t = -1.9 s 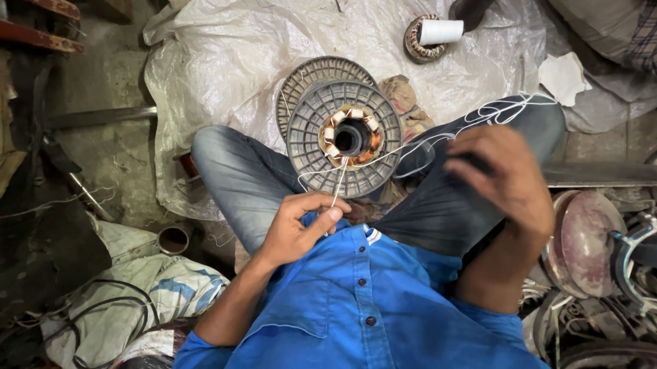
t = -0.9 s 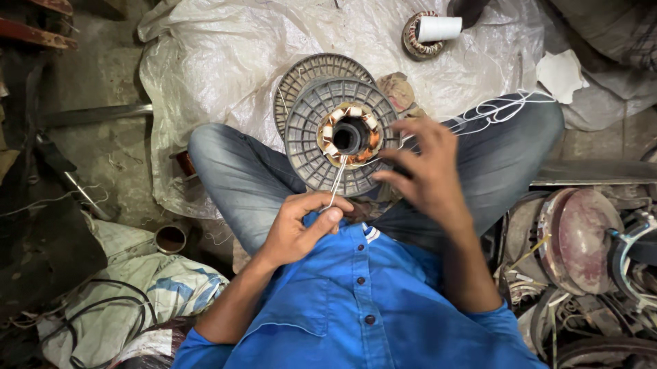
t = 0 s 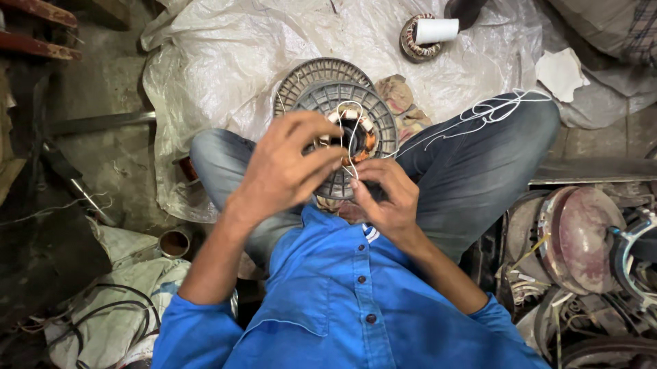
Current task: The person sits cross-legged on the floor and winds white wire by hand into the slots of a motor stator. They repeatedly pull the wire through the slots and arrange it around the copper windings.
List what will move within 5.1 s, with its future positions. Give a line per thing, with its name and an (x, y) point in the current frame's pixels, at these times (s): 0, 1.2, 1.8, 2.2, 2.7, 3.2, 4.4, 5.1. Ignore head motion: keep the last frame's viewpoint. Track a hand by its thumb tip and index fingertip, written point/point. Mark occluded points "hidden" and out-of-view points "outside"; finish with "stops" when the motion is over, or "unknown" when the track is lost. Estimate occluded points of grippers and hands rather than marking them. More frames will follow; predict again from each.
white binding wire: (355, 170) (354, 173) (355, 176) (352, 172) (346, 139) (347, 136) (362, 174) (347, 190)
left hand: (335, 163)/(341, 151) (331, 174)/(334, 152) (332, 177)/(344, 162) (339, 176)/(344, 158) (343, 173)/(341, 155) (346, 169)/(343, 156) (346, 161)/(345, 151) (344, 167)/(346, 154)
right hand: (353, 182)/(359, 177) (353, 181)/(360, 178) (352, 186)/(358, 183) (347, 189)/(355, 186) (344, 150)/(352, 144) (350, 146)/(354, 136) (362, 185)/(367, 172) (346, 203)/(350, 197)

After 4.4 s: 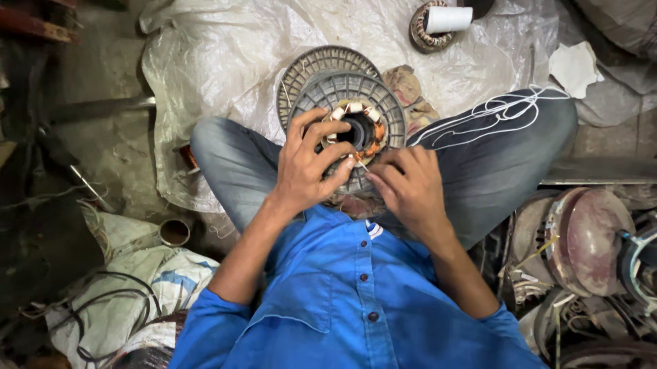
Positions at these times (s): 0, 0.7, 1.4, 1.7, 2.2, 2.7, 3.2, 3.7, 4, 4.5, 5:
white binding wire: (368, 170) (352, 186) (345, 183) (341, 184) (358, 223) (367, 206) (416, 161) (338, 170) (346, 154) (342, 152) (346, 193)
left hand: (352, 157)/(351, 146) (349, 163)/(352, 150) (336, 170)/(347, 150) (336, 167)/(346, 151) (349, 215)/(352, 202) (364, 240)/(361, 195) (237, 162)/(222, 147) (208, 164)/(223, 161) (274, 173)/(248, 152) (173, 128)/(162, 121) (326, 194)/(327, 191)
right hand: (367, 182)/(373, 168) (351, 199)/(355, 194) (345, 215)/(347, 217) (332, 218)/(337, 219) (379, 236)/(382, 228) (378, 222)/(381, 213) (451, 160)/(460, 159) (389, 183)/(396, 176) (386, 183)/(392, 176) (409, 169)/(415, 162) (365, 196)/(369, 187)

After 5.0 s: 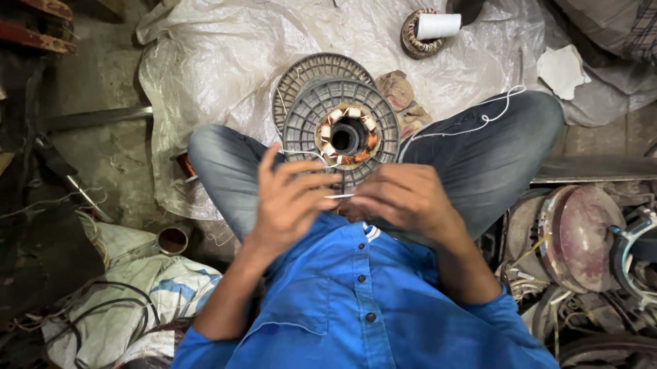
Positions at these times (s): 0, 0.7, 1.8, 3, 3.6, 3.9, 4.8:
white binding wire: (342, 196) (338, 192) (329, 189) (344, 167) (348, 160) (350, 159) (342, 181)
left hand: (322, 197)/(323, 194) (310, 189)/(308, 188) (288, 204)/(287, 205) (343, 180)/(339, 174) (340, 172)/(336, 143) (340, 172)/(336, 144) (347, 216)/(353, 199)
right hand: (361, 199)/(365, 189) (372, 191)/(375, 181) (414, 152)/(413, 138) (366, 185)/(369, 172) (380, 145)/(380, 141) (366, 148)/(366, 141) (335, 249)/(329, 236)

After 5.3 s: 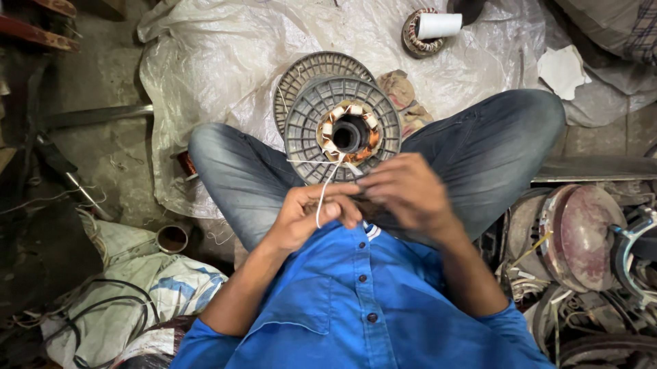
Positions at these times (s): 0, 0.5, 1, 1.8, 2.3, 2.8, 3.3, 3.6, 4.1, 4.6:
white binding wire: (326, 184) (343, 170) (400, 150) (374, 158) (387, 154) (406, 148) (406, 146) (359, 164) (397, 141) (334, 161)
left hand: (336, 208)/(354, 196) (344, 208)/(356, 200) (341, 206)/(351, 194) (342, 207)/(351, 197) (338, 207)/(348, 196) (332, 205)/(341, 196) (334, 206)/(343, 200) (338, 205)/(346, 204) (334, 208)/(344, 204) (335, 174)/(345, 164)
right hand: (388, 190)/(386, 188) (396, 169)/(409, 141) (508, 98)/(520, 93) (401, 164)/(412, 144) (452, 141)/(466, 120) (540, 107)/(546, 107) (532, 100)/(540, 103) (392, 171)/(397, 150) (491, 121)/(505, 109) (346, 189)/(345, 174)

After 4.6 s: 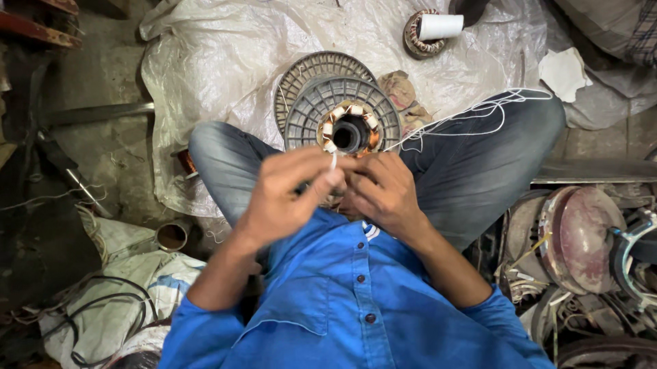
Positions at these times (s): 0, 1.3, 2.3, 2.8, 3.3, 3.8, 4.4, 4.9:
white binding wire: (335, 161) (348, 149) (350, 162) (355, 132) (355, 127) (356, 123) (385, 152) (369, 162)
left hand: (336, 175)/(346, 164) (336, 169)/(341, 152) (341, 168)/(342, 153) (348, 164)/(341, 146) (347, 158)/(338, 147) (347, 161)/(347, 147) stops
right hand: (346, 190)/(346, 175) (350, 171)/(352, 158) (352, 180)/(357, 171) (354, 144)/(367, 142) (347, 140)/(358, 132) (354, 137)/(362, 126) (435, 138)/(441, 142) (370, 177)/(385, 156)

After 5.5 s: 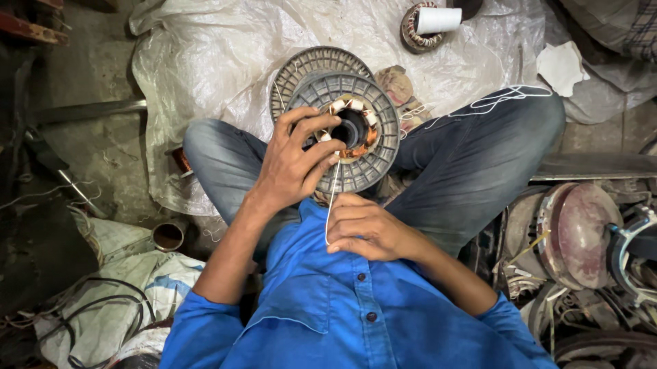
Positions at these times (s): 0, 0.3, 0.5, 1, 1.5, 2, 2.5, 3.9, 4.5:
white binding wire: (333, 195) (332, 199) (336, 208) (393, 181) (341, 186) (367, 163) (338, 150) (315, 196) (319, 217)
left hand: (342, 154)/(346, 142) (340, 159)/(352, 140) (335, 202)/(355, 189) (342, 211)/(347, 193) (288, 192)/(286, 197) (336, 213)/(330, 185) (208, 155)/(160, 134) (289, 231)/(269, 207) (240, 227)/(218, 210)
right hand: (331, 255)/(333, 247) (331, 255)/(330, 247) (344, 252)/(342, 245) (430, 171)/(437, 165) (391, 181)/(397, 173) (359, 211)/(363, 200) (384, 181)/(390, 174) (367, 233)/(370, 226) (406, 232)/(406, 226)

